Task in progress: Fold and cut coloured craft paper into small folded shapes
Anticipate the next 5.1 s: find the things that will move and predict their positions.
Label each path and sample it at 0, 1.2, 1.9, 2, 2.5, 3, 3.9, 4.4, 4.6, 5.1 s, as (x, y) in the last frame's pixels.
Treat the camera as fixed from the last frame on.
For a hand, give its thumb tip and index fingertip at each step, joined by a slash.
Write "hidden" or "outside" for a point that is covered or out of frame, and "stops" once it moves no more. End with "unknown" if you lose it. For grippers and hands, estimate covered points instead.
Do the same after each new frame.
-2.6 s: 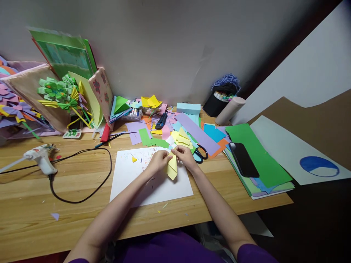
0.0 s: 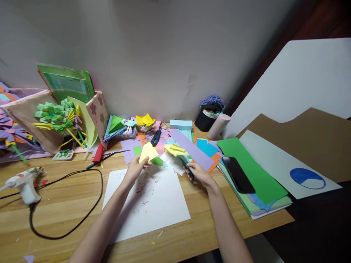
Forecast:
black-handled scissors: hidden (163, 183) (162, 184) (162, 185) (162, 184) (162, 185) (162, 184) (163, 182) (163, 181) (186, 164)
folded pale yellow paper: (148, 153) (152, 156) (151, 156) (152, 157) (152, 157) (155, 160) (156, 162) (156, 165) (156, 165) hidden
left hand: (150, 156)/(150, 158) (153, 161)/(153, 158) (153, 161)/(151, 156) (154, 161)/(151, 156) (154, 161)/(153, 160) (152, 158)/(149, 169) (154, 159)/(151, 170) (157, 161)/(152, 171) (157, 161)/(152, 171) (155, 153)/(153, 148)

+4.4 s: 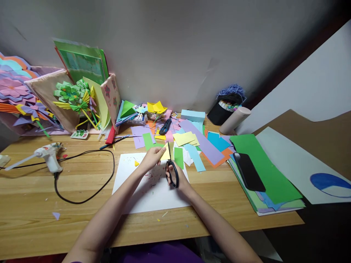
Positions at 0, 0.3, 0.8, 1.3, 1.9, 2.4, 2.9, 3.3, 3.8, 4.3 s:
black-handled scissors: (171, 168) (172, 168) (196, 154) (201, 152) (196, 155) (183, 162) (175, 169) stops
folded pale yellow paper: (184, 138) (184, 138) (184, 138) (189, 139) (179, 153) (164, 137) (168, 141) stops
left hand: (167, 148)/(161, 157) (167, 148)/(162, 157) (165, 140)/(162, 136) (179, 137)/(182, 137) (170, 148)/(173, 148) (162, 142)/(160, 145) (164, 147)/(165, 145) stops
right hand: (167, 165)/(166, 169) (168, 164)/(167, 169) (191, 150)/(193, 156) (200, 146)/(196, 151) (184, 152)/(187, 156) (190, 156)/(176, 162) (178, 163)/(167, 170) stops

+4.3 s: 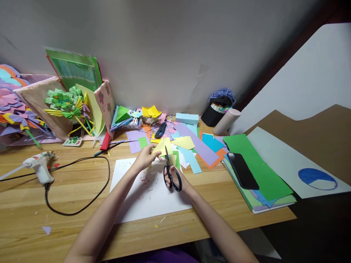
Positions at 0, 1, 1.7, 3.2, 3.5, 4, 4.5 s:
black-handled scissors: (171, 172) (169, 173) (169, 173) (172, 171) (192, 158) (198, 154) (194, 156)
folded pale yellow paper: (163, 147) (163, 152) (164, 154) (148, 157) (146, 158) (143, 160) (143, 160)
folded pale yellow paper: (184, 142) (184, 142) (184, 142) (184, 142) (184, 142) (188, 141) (177, 156)
left hand: (162, 152)/(162, 149) (161, 149)/(157, 158) (163, 150)/(157, 158) (152, 152)/(145, 159) (160, 146)/(157, 143) (180, 145)/(180, 143) (173, 161)/(173, 152)
right hand: (172, 166)/(165, 174) (169, 167)/(165, 175) (166, 166)/(165, 173) (180, 160)/(167, 173) (204, 150)/(188, 159) (205, 146)/(193, 154) (182, 155)/(187, 157)

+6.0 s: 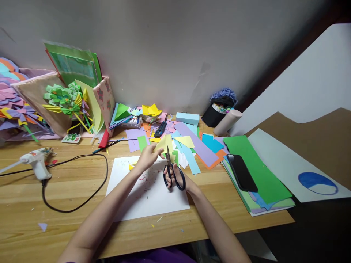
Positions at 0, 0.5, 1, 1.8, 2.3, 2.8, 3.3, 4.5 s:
folded pale yellow paper: (164, 145) (164, 146) (164, 146) (164, 148) (164, 149) (165, 151) (165, 153) (164, 156)
left hand: (164, 149)/(163, 151) (163, 149)/(163, 151) (163, 150)/(163, 152) (165, 152)/(161, 160) (162, 145)/(160, 154) (163, 147)/(157, 156) stops
right hand: (175, 163)/(164, 173) (174, 164)/(163, 173) (174, 164)/(164, 174) (169, 166)/(165, 173) (166, 167)/(164, 174) (165, 167)/(164, 173) (166, 167)/(165, 172) (170, 165)/(166, 172)

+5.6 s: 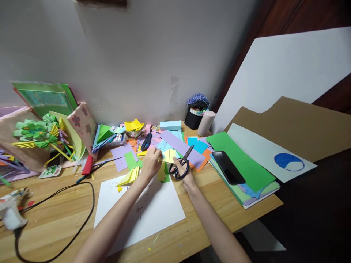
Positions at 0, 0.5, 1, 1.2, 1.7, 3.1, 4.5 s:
black-handled scissors: (182, 164) (180, 164) (172, 167) (169, 171) (161, 181) stops
folded pale yellow paper: (168, 156) (165, 158) (159, 166) (151, 157) (149, 155) (150, 157) (152, 160)
left hand: (158, 160)/(162, 157) (154, 163)/(160, 159) (162, 171)/(158, 175) (153, 161)/(152, 167) (147, 157)/(146, 167) (151, 160)/(148, 169) (151, 160)/(147, 171)
right hand: (174, 158)/(176, 163) (172, 161)/(177, 162) (167, 166)/(169, 167) (171, 162)/(164, 173) (165, 173)/(155, 185) (164, 174)/(157, 186) (159, 177)/(157, 183)

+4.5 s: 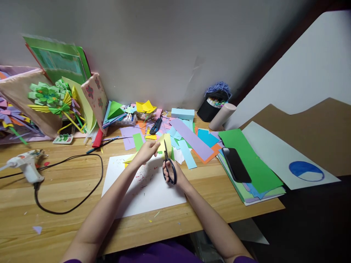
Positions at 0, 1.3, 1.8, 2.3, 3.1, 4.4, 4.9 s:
black-handled scissors: (168, 167) (170, 165) (179, 159) (189, 152) (194, 153) stops
folded pale yellow paper: (164, 144) (167, 148) (147, 147) (145, 151) (142, 156) (198, 180) (196, 178)
left hand: (161, 143)/(156, 153) (167, 147)/(158, 157) (149, 148)/(140, 155) (149, 151)/(144, 144) (145, 164)/(140, 154) (205, 178)/(202, 181) (202, 178)/(199, 179)
right hand: (167, 161)/(163, 167) (167, 159)/(165, 165) (181, 151)/(174, 159) (189, 152)/(192, 154) (173, 156)/(166, 154) (244, 159)/(251, 166) unknown

